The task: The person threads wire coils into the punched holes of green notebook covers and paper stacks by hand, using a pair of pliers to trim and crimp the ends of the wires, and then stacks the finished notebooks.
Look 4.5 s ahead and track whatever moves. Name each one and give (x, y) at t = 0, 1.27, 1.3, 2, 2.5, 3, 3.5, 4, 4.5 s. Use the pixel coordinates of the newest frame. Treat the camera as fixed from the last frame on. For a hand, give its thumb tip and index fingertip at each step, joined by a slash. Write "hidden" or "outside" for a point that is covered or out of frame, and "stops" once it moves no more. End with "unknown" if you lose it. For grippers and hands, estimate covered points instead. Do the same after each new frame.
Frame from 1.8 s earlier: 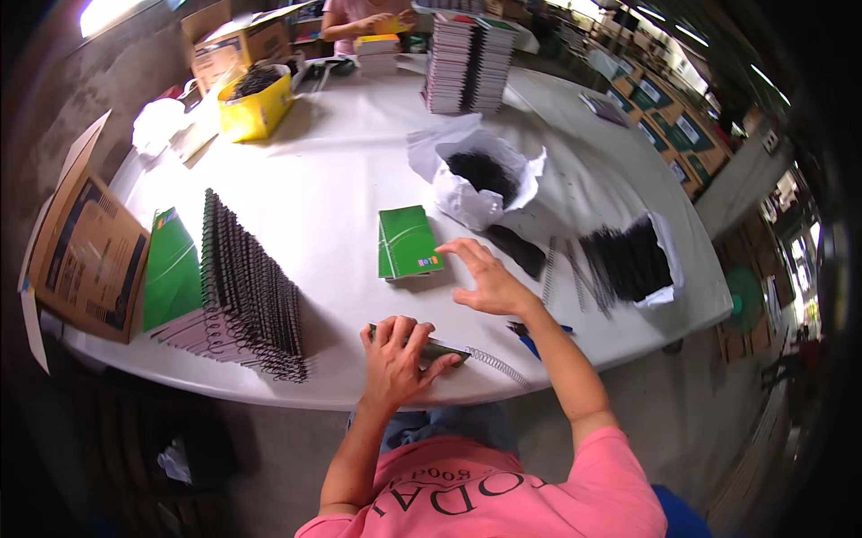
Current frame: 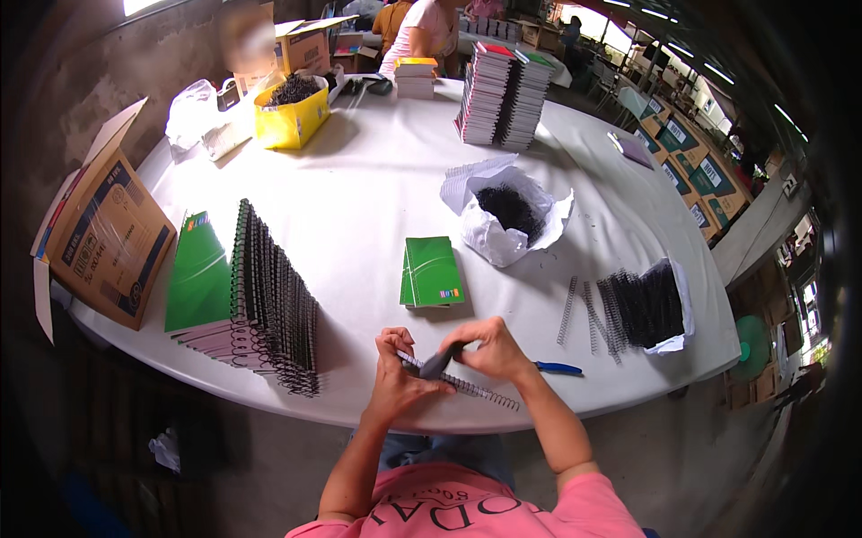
green notebook: (428, 374) (436, 345) (437, 345) (425, 348) (385, 403) (217, 473) (200, 264) stops
black wire coil: (465, 386) (451, 337) (453, 337) (439, 338) (384, 369) (180, 424) (172, 272) stops
blue-handled pliers: (552, 369) (494, 384) (484, 382) (479, 386) (541, 373) stops
black rubber pad: (442, 359) (503, 319) stops
left hand: (456, 387)/(402, 345) (441, 348)/(380, 310) (440, 347)/(380, 311) (420, 352)/(374, 332) (330, 441)/(303, 425) (186, 510)/(158, 500) (188, 304)/(180, 283) (189, 339)/(155, 297) (424, 386)/(407, 353)
right hand: (459, 353)/(449, 343) (486, 394)/(492, 365) (477, 395)/(482, 365) (477, 399)/(479, 371) (555, 529)/(591, 535) (374, 451)/(419, 229) (234, 191)/(235, 185) (252, 193)/(257, 172) (452, 273)/(471, 254)

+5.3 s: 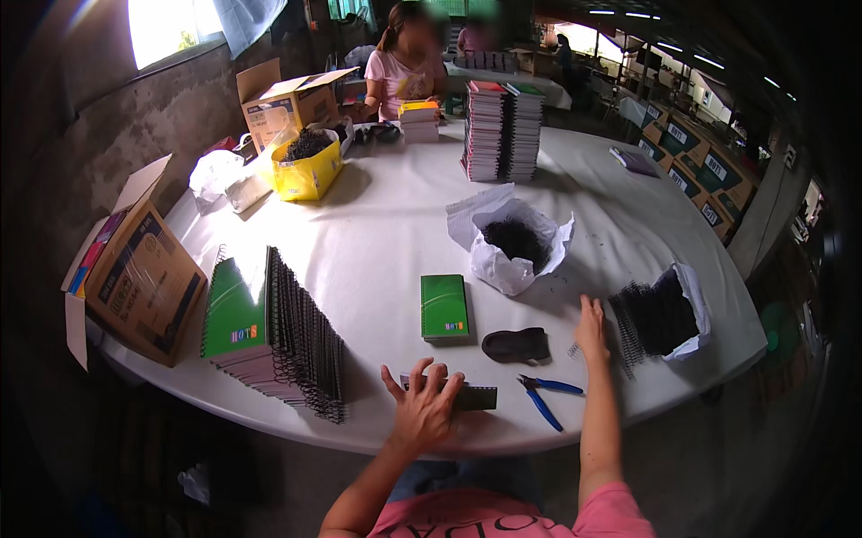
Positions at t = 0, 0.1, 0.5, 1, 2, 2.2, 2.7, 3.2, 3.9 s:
black wire coil: hidden hidden (580, 316) (521, 386) (498, 404) (522, 388) (524, 401) (505, 410) (539, 404)
left hand: (448, 402)/(458, 382) (462, 410)/(457, 386) (488, 401)/(460, 387) (483, 401)/(457, 383) (471, 403)/(448, 385) stops
right hand: (580, 317)/(582, 298) (586, 318)/(583, 295) (573, 325)/(560, 302) (498, 398)/(490, 383) (484, 400)/(479, 390) (488, 405)/(485, 393) (486, 413)/(483, 402) (482, 412)/(483, 400) (481, 401)/(485, 399)

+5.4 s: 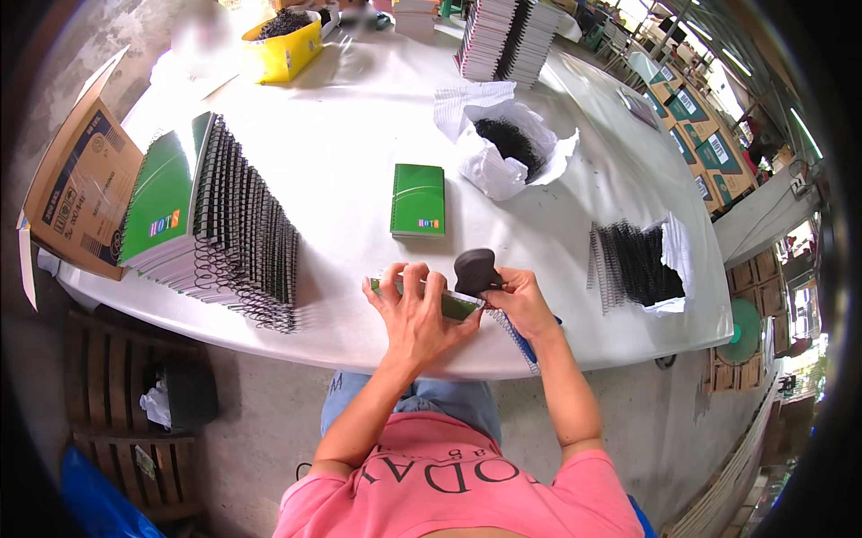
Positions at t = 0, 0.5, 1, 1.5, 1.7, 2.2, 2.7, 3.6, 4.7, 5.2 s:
black wire coil: (506, 327) (511, 305) (519, 307) (519, 309) (520, 307) (526, 303) (498, 308) (500, 345) (486, 321) (497, 342)
black rubber pad: (477, 270) (445, 243) (445, 243) (445, 243) (445, 243) (445, 243) (445, 243) (490, 314) (501, 314) (473, 332)
left hand: (473, 310)/(440, 287) (476, 309)/(445, 286) (477, 314)/(455, 287) (486, 313)/(456, 282) (485, 308)/(455, 282) (476, 309)/(462, 277) (471, 318)/(448, 293) (463, 332)/(429, 306) (463, 329)/(432, 304) (460, 330)/(432, 298)
right hand: (483, 297)/(473, 284) (488, 304)/(491, 297) (494, 307)/(493, 290) (488, 313)/(494, 297) (490, 312)/(495, 299) (499, 308)/(497, 294) (500, 297)/(485, 270) (485, 318)/(476, 305) (485, 321)/(481, 310) (475, 303)/(467, 296)

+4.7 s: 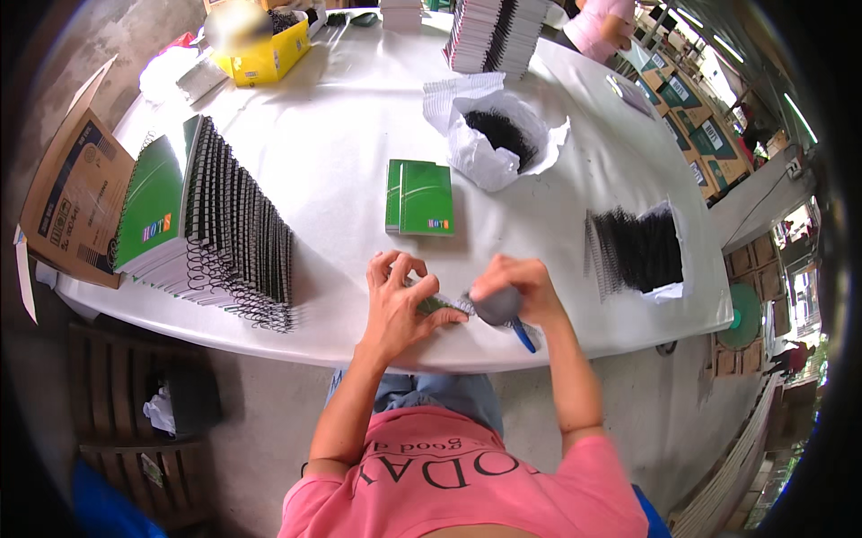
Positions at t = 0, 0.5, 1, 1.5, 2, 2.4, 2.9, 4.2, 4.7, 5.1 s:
green notebook: (428, 301) (423, 299) (425, 292) (442, 297) (439, 298) (443, 291) (462, 273) (443, 248) (397, 242) (295, 11)
black wire coil: (482, 312) (495, 332) (483, 311) (472, 301) (460, 300) (455, 281) (477, 254) (455, 224) (377, 207) (290, 47)
blue-handled pliers: (521, 332) (521, 332) (521, 332) (521, 332) (521, 332) (521, 332) (541, 307) (533, 312) (559, 313) (559, 313)
black rubber pad: (497, 304) (469, 322) (467, 296) (465, 263) (443, 272) (458, 233) (507, 226) stops
left hand: (459, 320)/(428, 296) (457, 322)/(428, 291) (451, 310)/(410, 267) (450, 305)/(415, 264) (444, 300)/(394, 257) (424, 271)/(396, 255) (436, 266)/(380, 217) (407, 255)/(338, 217) (272, 359)/(187, 330) (157, 254)/(119, 222)
right hand: (481, 311)/(477, 301) (471, 294)/(462, 287) (461, 290)/(459, 278) (461, 278)/(454, 264) (443, 272)/(430, 259) (473, 235)/(466, 223) (516, 321)/(533, 292) (512, 319)/(533, 292) (434, 198)/(457, 130) outside

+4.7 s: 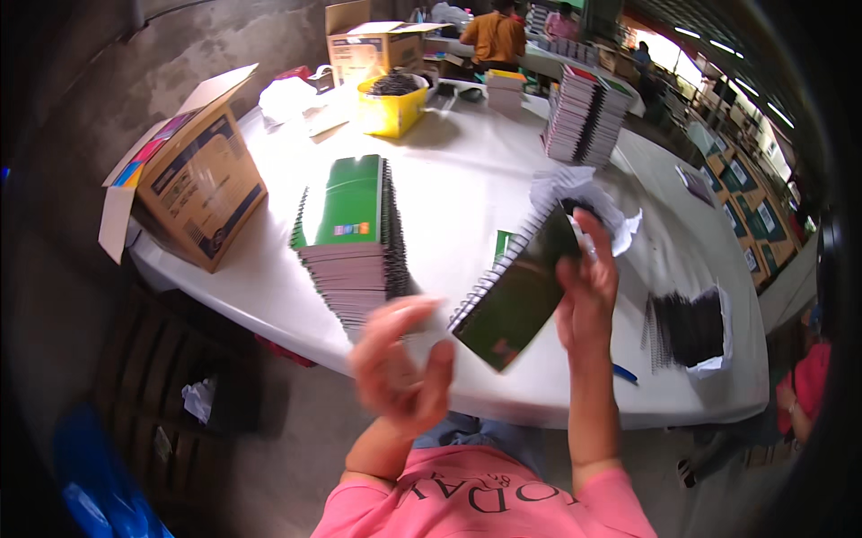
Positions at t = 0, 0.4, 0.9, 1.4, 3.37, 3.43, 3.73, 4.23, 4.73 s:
green notebook: (519, 289) (465, 99) (343, 199) (334, 200) stops
green notebook: (509, 246) (509, 246) (509, 246) (509, 246) (501, 339) stops
black wire coil: (505, 262) (456, 126) (384, 203) (372, 203) stops
black wire coil: hidden hidden hidden hidden (587, 335) (577, 337) (573, 344) (577, 356) (561, 362)
left hand: (435, 347)/(379, 310) (321, 252)/(276, 215) (328, 248)/(295, 209) (291, 265)/(267, 237) (539, 351)/(519, 330) (538, 353)/(517, 332) (536, 352)/(516, 333) (527, 360)/(517, 326) (522, 358)/(512, 333)
right hand: (554, 260)/(568, 215) (455, 32)/(436, 11) (384, 113)/(369, 91) (402, 157)/(399, 154) (578, 337)/(576, 320) (570, 340)/(567, 326) (558, 342)/(554, 333) (551, 350)/(551, 336) (580, 318)/(577, 289)

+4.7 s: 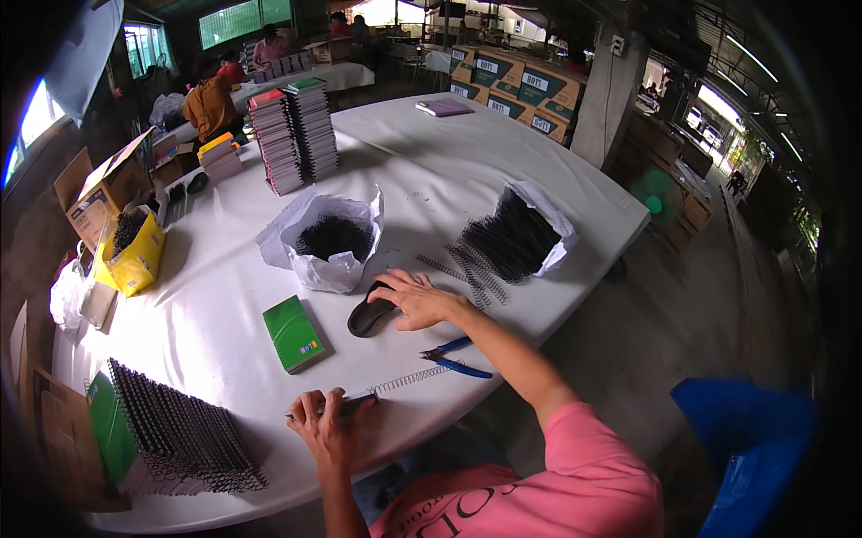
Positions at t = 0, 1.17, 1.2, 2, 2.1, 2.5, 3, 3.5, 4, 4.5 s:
green notebook: (339, 406) (353, 406) (352, 405) (336, 409) (341, 406) (345, 405) (332, 392) (316, 393) (314, 379) (283, 412)
black wire coil: (407, 379) (405, 401) (410, 396) (378, 396) (377, 397) (367, 400) (339, 372) (323, 372) (321, 366) (275, 390)
blue-handled pliers: (454, 356) (454, 356) (454, 356) (454, 356) (454, 356) (454, 356) (451, 357) (362, 400) (363, 422) (407, 389)
black rubber pad: (373, 311) (372, 374) (376, 379) (348, 376) (347, 386) (320, 408) (386, 318) stops
left hand: (370, 403)/(341, 393) (381, 407)/(347, 400) (380, 406)/(345, 399) (364, 405)/(311, 398) (368, 400)/(311, 393) (363, 401)/(302, 388) (318, 393)/(279, 383) (336, 382)/(272, 376) (329, 390)/(268, 393) (259, 438)/(219, 430)
right hand: (398, 323)/(375, 302) (389, 385)/(373, 375) (389, 389)/(374, 376) (360, 385)/(342, 379) (363, 373)/(345, 368) (338, 383)/(323, 378) (443, 353)/(440, 310) (378, 413)/(362, 386) (378, 411)/(360, 396) (338, 379)/(330, 316)

